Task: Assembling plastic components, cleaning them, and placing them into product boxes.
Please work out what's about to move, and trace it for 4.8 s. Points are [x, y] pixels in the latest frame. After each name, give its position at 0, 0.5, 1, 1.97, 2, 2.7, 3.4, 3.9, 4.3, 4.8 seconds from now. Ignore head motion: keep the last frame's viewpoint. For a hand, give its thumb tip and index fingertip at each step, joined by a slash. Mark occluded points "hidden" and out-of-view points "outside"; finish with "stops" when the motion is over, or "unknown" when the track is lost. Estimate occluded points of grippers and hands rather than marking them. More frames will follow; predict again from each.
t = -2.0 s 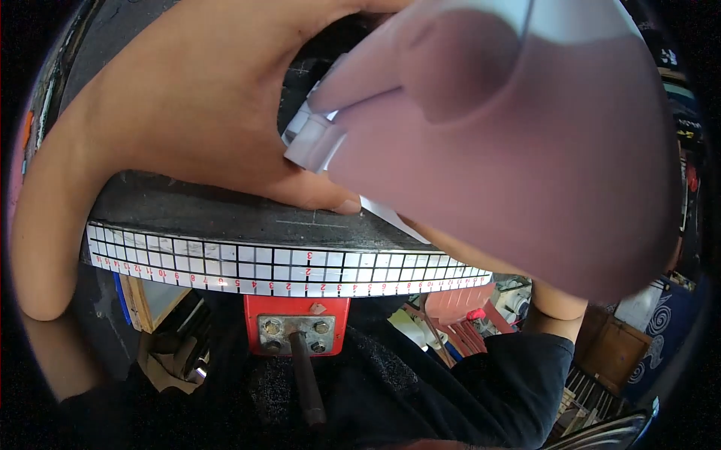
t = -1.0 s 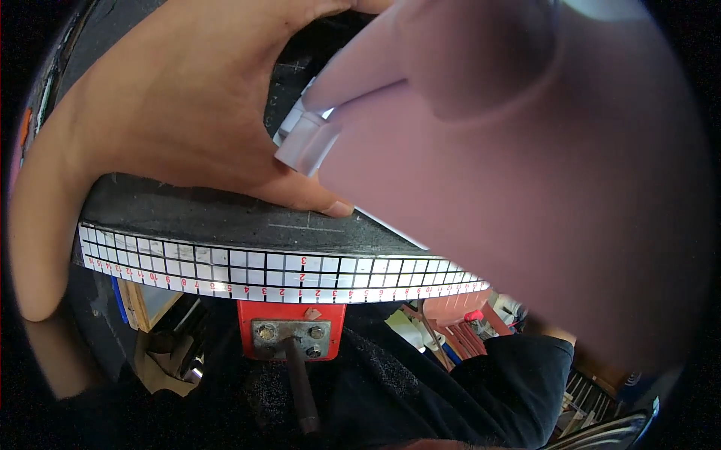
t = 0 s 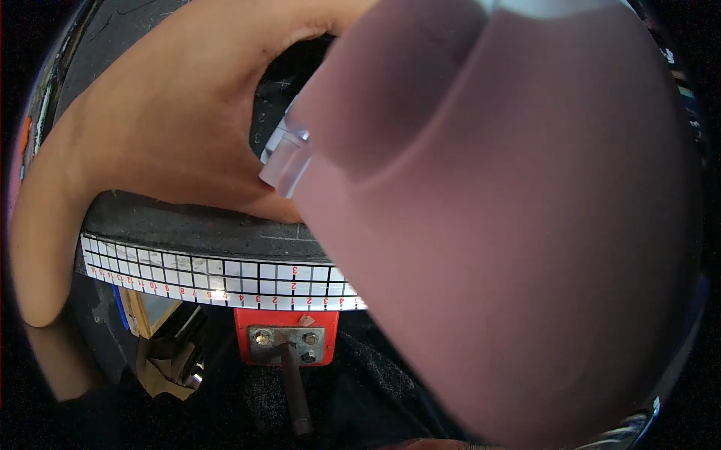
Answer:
white folding phone stand: hidden hidden hidden hidden hidden [450, 184] [439, 179] [430, 187] [436, 185] [363, 142]
right hand: [408, 164]/[434, 167] [407, 163]/[433, 168] [414, 160]/[441, 167] [424, 155]/[447, 160] [423, 156]/[445, 160] [423, 159]/[446, 161] [415, 152]/[440, 155] [421, 149]/[444, 157] [418, 150]/[441, 156] [408, 158]/[428, 150]

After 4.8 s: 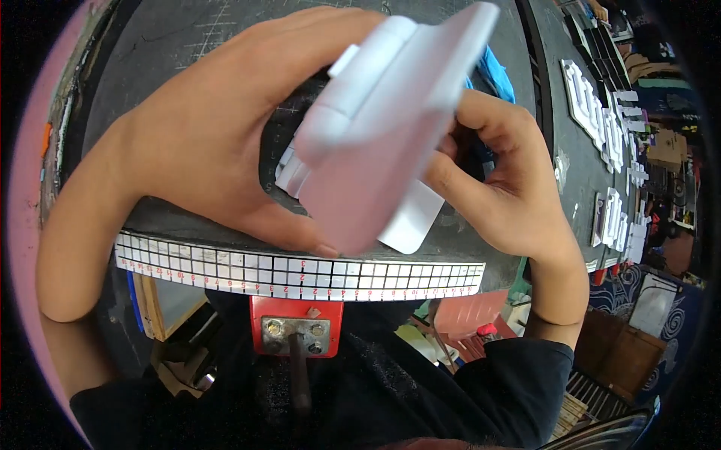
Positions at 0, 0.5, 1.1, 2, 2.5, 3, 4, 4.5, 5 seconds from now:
white folding phone stand: [372, 152] [309, 148] [332, 164] [313, 151] [325, 150] [321, 151] [327, 159] [326, 168] [336, 169]
left hand: [302, 218]/[409, 69] [320, 320]/[323, 272] [362, 291]/[366, 194] [368, 285]/[361, 179] [371, 284]/[362, 176] [362, 284]/[363, 179] [370, 285]/[364, 181] [377, 288]/[372, 186] [371, 297]/[365, 196]

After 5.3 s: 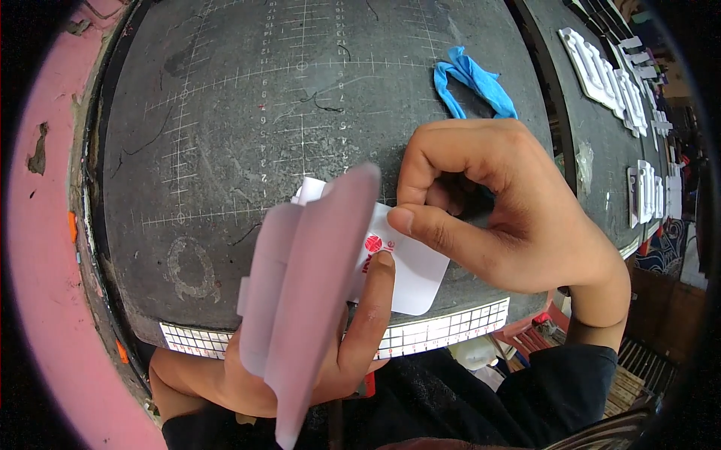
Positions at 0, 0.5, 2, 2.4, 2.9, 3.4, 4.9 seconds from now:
white folding phone stand: [323, 262] [331, 262] [332, 249] [319, 242] [326, 235] [326, 239] [380, 174]
clear plastic film: [384, 233] [388, 232] [387, 216] [398, 189] outside [580, 154] hidden
blue cloth strip: [474, 84] [474, 84] [474, 84] [474, 84] [474, 84] [474, 84] [432, 207]
left hand: [396, 338]/[368, 248] [388, 341]/[360, 252] [380, 337]/[368, 248] [386, 337]/[368, 249] [342, 379]/[254, 375] [297, 284]/[334, 111] [345, 210]/[406, 70]
right hand: [403, 221]/[430, 217] [404, 219]/[430, 215] [402, 204]/[428, 205] [401, 166]/[420, 172] [594, 1]/outside [599, 157]/[602, 156] [450, 192]/[432, 176]

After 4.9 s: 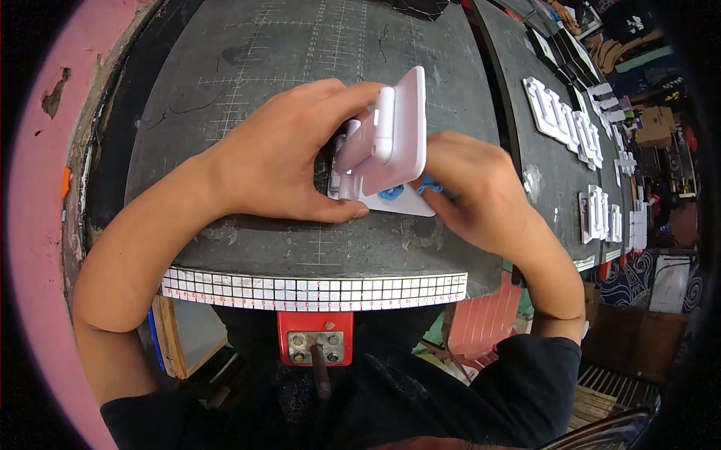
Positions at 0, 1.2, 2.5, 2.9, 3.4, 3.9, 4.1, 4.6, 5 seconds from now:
white folding phone stand: [377, 163] [377, 162] [367, 163] [331, 156] [372, 186] [349, 159] [349, 164] [351, 162] [363, 164]
blue cloth strip: [411, 187] [448, 165] [463, 114] [453, 113] stops
black and white product box: hidden hidden [589, 60] [589, 60] [589, 60] [589, 60] [581, 56] [574, 49] outside
left hand: [344, 193]/[403, 99] [342, 196]/[398, 101] [335, 203]/[379, 101] [299, 200]/[344, 106] [301, 204]/[357, 91] [296, 187]/[352, 97] [301, 197]/[347, 102] [307, 203]/[348, 110] [322, 168]/[355, 74]
right hand: [423, 184]/[412, 168] [423, 177]/[419, 147] [446, 115]/[442, 102] [413, 144]/[412, 75] [413, 223]/[401, 201] [563, 58]/[564, 50] [568, 62]/[580, 55] [561, 55]/[571, 47] [566, 21]/[597, 13]

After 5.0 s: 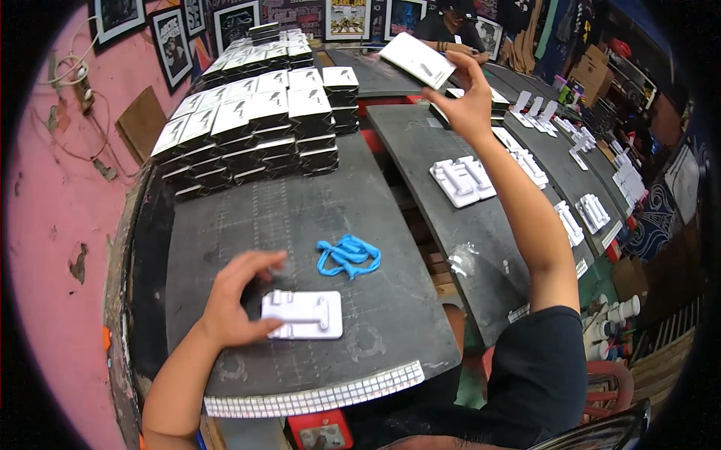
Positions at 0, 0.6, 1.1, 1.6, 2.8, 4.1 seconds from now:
white folding phone stand: [302, 315] [302, 315] [302, 315] [302, 315] [302, 315] [365, 211]
black and white product box: [417, 61] [293, 259] [306, 270] [300, 270] [266, 229] [305, 270]
left hand: [283, 324]/[280, 258] [286, 276]/[286, 222] [285, 285]/[285, 228] [292, 292]/[277, 228] [277, 260]/[242, 212] [301, 288]/[288, 230]
right hand: [425, 91]/[444, 56] [341, 273]/[337, 214] [355, 262]/[340, 229] [356, 256]/[340, 246] [338, 290]/[327, 257] [355, 242]/[358, 198]

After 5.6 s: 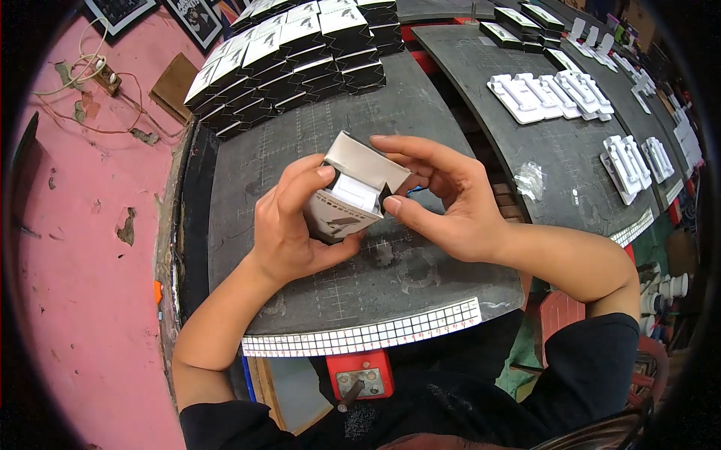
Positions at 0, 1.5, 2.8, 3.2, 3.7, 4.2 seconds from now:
black and white product box: [347, 202] [306, 171] [404, 65] [398, 61] [410, 60] [410, 60]
left hand: [353, 226]/[330, 158] [323, 170]/[283, 127] [363, 206]/[350, 135] [366, 232]/[364, 166] unknown
right hand: [386, 210]/[369, 140] [398, 192]/[379, 154] [417, 89]/[422, 70] [409, 82]/[417, 61] [445, 142]/[443, 91] [652, 131]/[650, 122]

